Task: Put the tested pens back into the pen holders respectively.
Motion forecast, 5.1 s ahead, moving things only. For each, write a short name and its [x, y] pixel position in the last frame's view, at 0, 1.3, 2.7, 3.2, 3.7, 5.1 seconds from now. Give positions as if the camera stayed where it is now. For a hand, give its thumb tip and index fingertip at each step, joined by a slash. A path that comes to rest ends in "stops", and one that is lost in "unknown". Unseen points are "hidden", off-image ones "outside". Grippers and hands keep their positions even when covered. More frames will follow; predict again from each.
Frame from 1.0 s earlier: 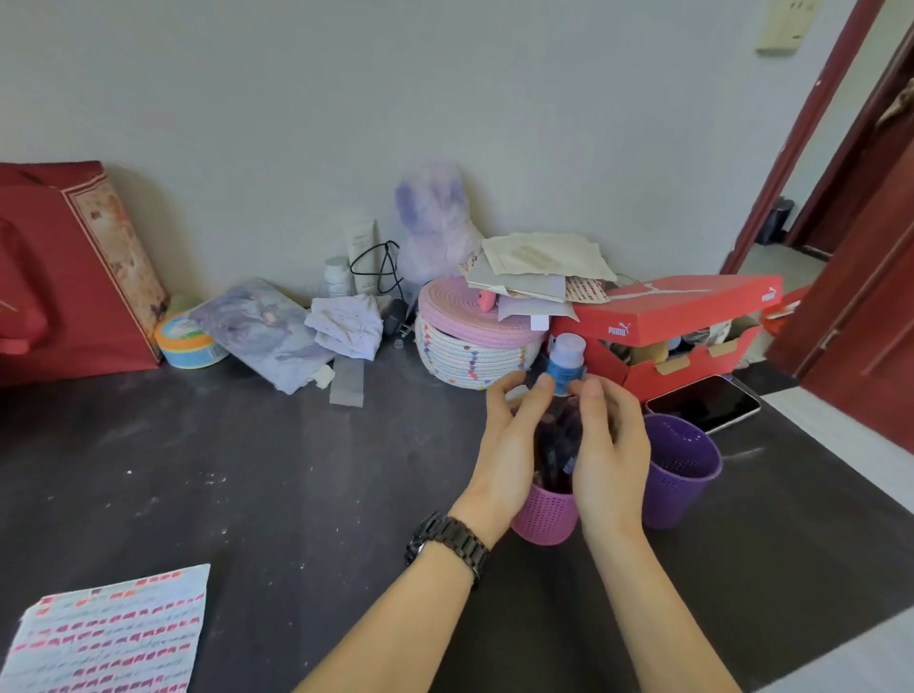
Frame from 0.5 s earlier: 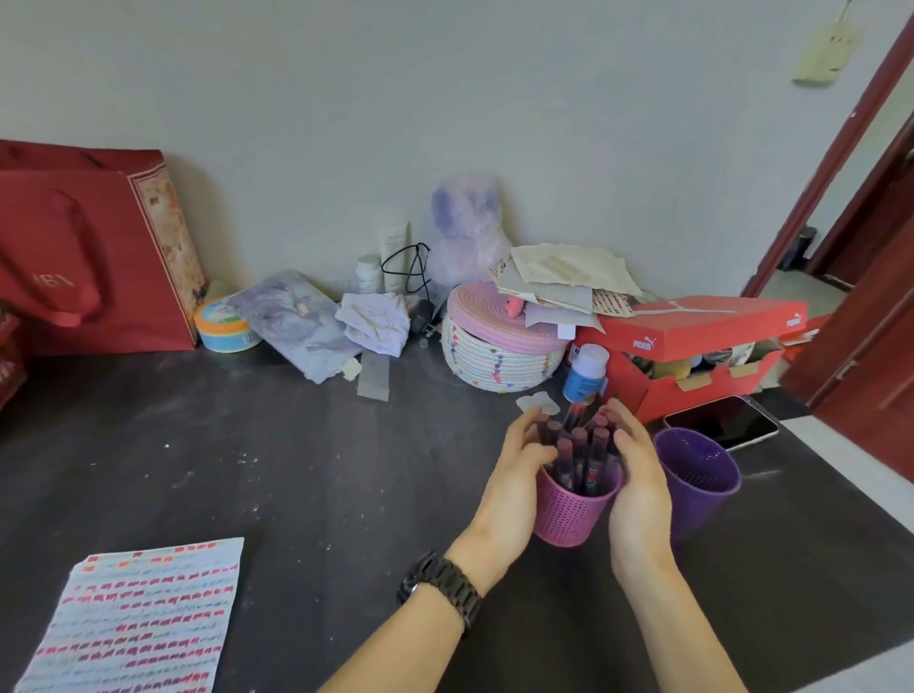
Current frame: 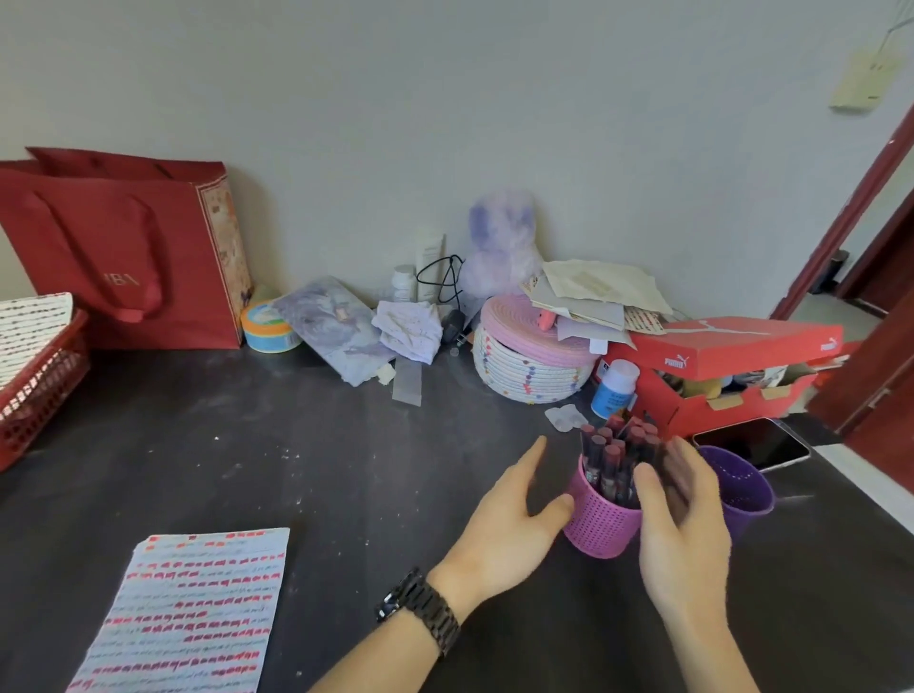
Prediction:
bunch of black pens: hidden outside outside outside [493, 432] [727, 439]
bunch of black pens: hidden outside outside outside outside [877, 434]
left hand: [574, 491]/[547, 427] outside outside outside [545, 366]/[531, 446] [748, 417]/[745, 427]
right hand: [640, 467]/[674, 433] outside outside [203, 485]/[214, 525] outside/[892, 533] [778, 431]/[752, 446]

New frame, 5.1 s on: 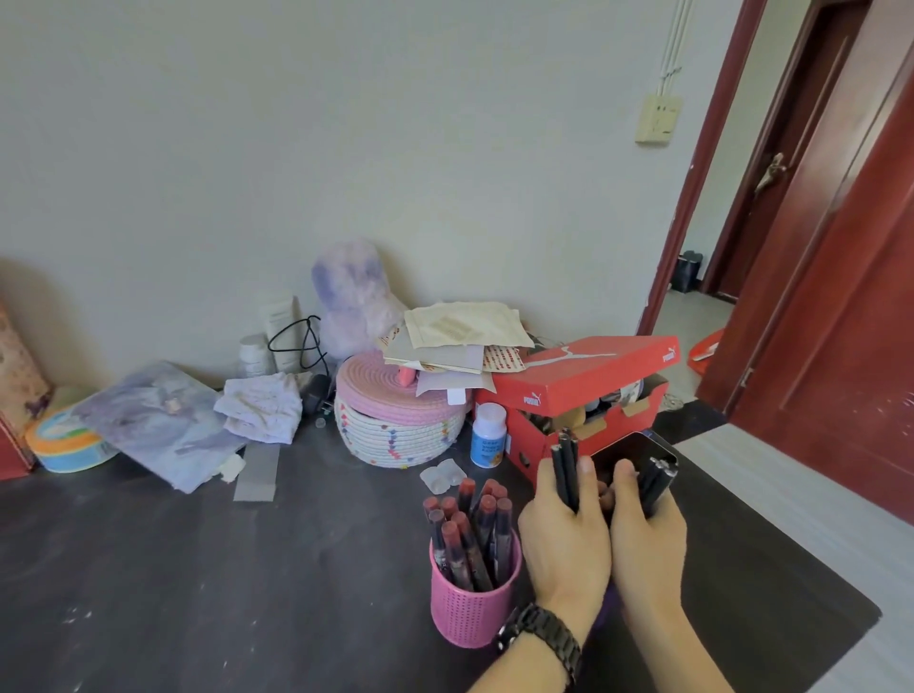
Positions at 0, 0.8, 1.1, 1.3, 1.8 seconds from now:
bunch of black pens: [568, 489] [570, 514] [571, 524] stops
bunch of black pens: [650, 493] [611, 536] [586, 567] stops
left hand: [589, 457]/[591, 466] [592, 441]/[600, 419] [390, 456]/[388, 427] [442, 575]/[396, 512] [496, 617]/[429, 521]
right hand: [623, 462]/[605, 482] [635, 464]/[595, 458] [631, 552]/[626, 507] [554, 609]/[599, 520] [538, 502]/[572, 470]

